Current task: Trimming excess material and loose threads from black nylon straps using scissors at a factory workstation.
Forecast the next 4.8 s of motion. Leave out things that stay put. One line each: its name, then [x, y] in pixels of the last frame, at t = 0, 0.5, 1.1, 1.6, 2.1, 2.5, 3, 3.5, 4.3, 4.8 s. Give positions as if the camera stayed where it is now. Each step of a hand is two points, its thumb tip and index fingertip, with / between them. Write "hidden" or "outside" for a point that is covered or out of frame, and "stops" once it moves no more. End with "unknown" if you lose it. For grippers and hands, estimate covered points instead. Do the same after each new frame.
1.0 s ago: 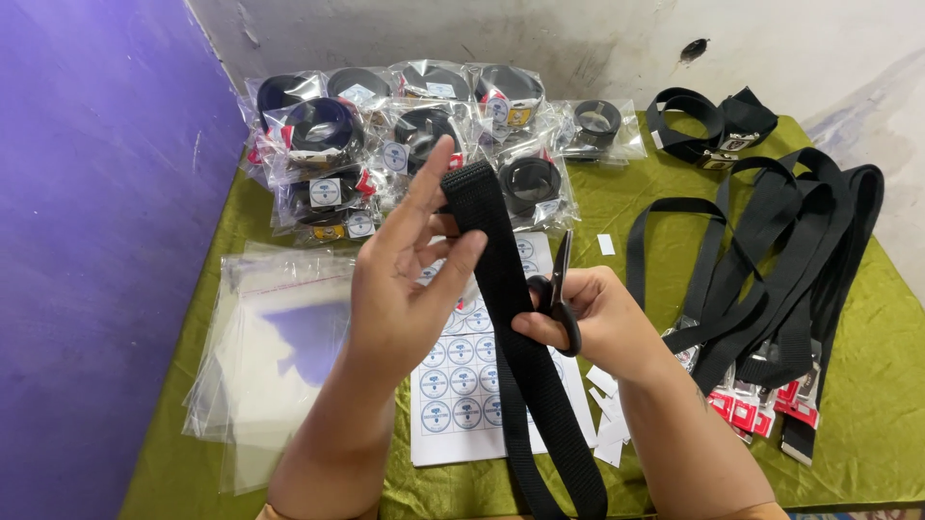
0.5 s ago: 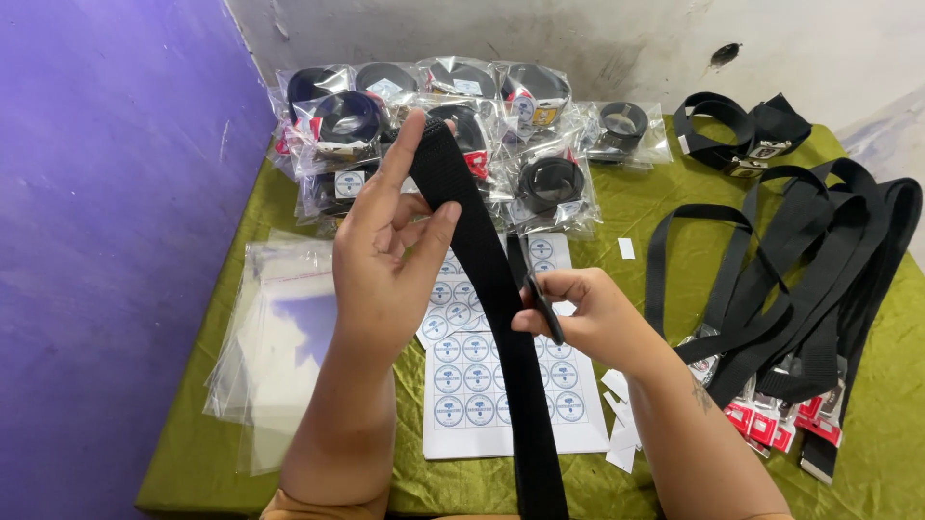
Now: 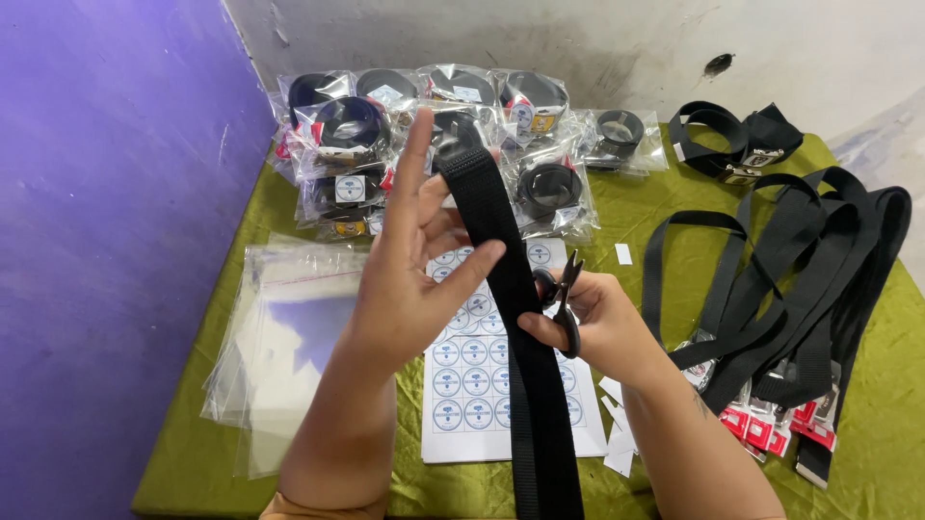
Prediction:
black nylon belt strap: [523, 318] [511, 325] [506, 326] [509, 330] [530, 343] [470, 352] [476, 376] [542, 362] [625, 230] [658, 318]
black-handled scissors: [562, 300] [534, 316] [556, 264] [563, 270] [579, 276] [611, 284] [612, 320] [610, 329] stops
left hand: [500, 247]/[416, 121] [442, 206]/[394, 117] [489, 253]/[446, 143] [493, 254]/[455, 143] [519, 232]/[469, 132] [424, 191]/[417, 117] [482, 240]/[481, 152] [534, 299]/[538, 176] [599, 320]/[585, 204] [694, 346]/[721, 308]
right hand: [521, 321]/[525, 309] [514, 338]/[528, 336] [541, 291]/[572, 220] [540, 287]/[577, 284] [536, 297]/[551, 284] [609, 302]/[642, 317] [626, 332]/[643, 335] [617, 341]/[628, 338] unknown

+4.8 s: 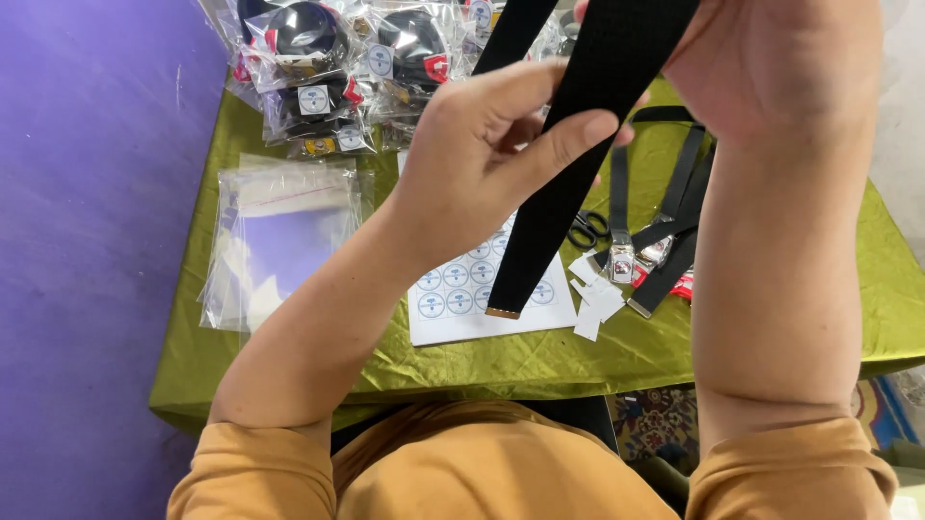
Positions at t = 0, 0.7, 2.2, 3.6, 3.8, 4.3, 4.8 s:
black nylon belt strap: [585, 123] [583, 110] [484, 147] [523, 173] [526, 177] [515, 171] [492, 148]
left hand: [608, 124]/[635, 100] [526, 81]/[543, 50] [493, 116]/[501, 94] [516, 152]/[521, 106] [515, 161]/[525, 113] [509, 139]/[526, 121] [507, 151]/[501, 81]
right hand: outside [585, 208]/[561, 196] [547, 109]/[527, 98] [545, 115]/[554, 111] [543, 117]/[555, 121] [535, 117]/[547, 122] [540, 114]/[523, 87]

